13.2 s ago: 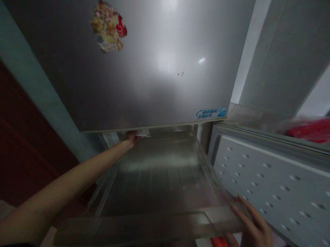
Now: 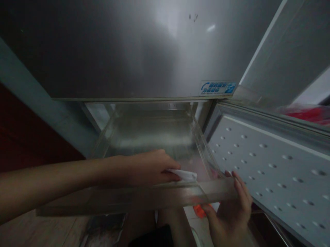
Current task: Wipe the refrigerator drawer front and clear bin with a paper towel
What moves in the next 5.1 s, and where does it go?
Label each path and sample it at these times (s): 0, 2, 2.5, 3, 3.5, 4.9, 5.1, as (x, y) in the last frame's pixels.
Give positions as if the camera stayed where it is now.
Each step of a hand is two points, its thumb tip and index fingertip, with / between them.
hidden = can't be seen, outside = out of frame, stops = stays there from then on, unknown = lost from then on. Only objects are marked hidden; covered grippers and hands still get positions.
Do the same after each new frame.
white paper towel: (183, 176) hidden (209, 184) (173, 185) (140, 187) (124, 183) (160, 181)
clear plastic fridge drawer: (151, 152) (154, 156) (153, 152) (154, 157) (156, 157) (158, 156) (155, 155)

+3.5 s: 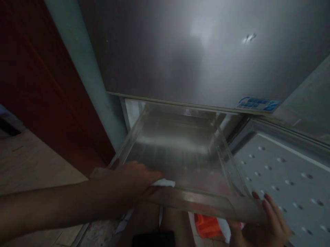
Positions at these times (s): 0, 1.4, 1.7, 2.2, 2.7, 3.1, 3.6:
white paper towel: (163, 183) (153, 176) (184, 183) (201, 183) (217, 184) (181, 178) (164, 173)
clear plastic fridge drawer: (176, 159) (179, 159) (178, 157) (176, 155) (174, 152) (175, 154) (176, 156)
left hand: (157, 185)/(153, 194) (156, 174)/(143, 192) (183, 184)/(168, 198) unknown
right hand: (221, 211)/(262, 204) (220, 212)/(263, 204) (219, 211)/(267, 206) stops

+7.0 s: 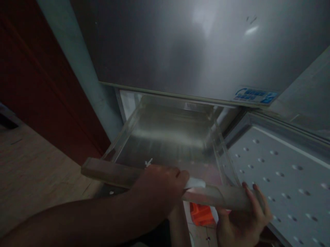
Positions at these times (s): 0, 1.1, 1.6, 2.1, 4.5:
white paper towel: (194, 183) hidden (194, 176) (218, 176) (189, 165)
clear plastic fridge drawer: (174, 150) (172, 148) (176, 148) (172, 144) (171, 142)
right hand: (213, 200)/(251, 190) (215, 199)/(250, 189) (216, 201)/(251, 198) (219, 200)/(239, 184) (211, 192)/(240, 176)

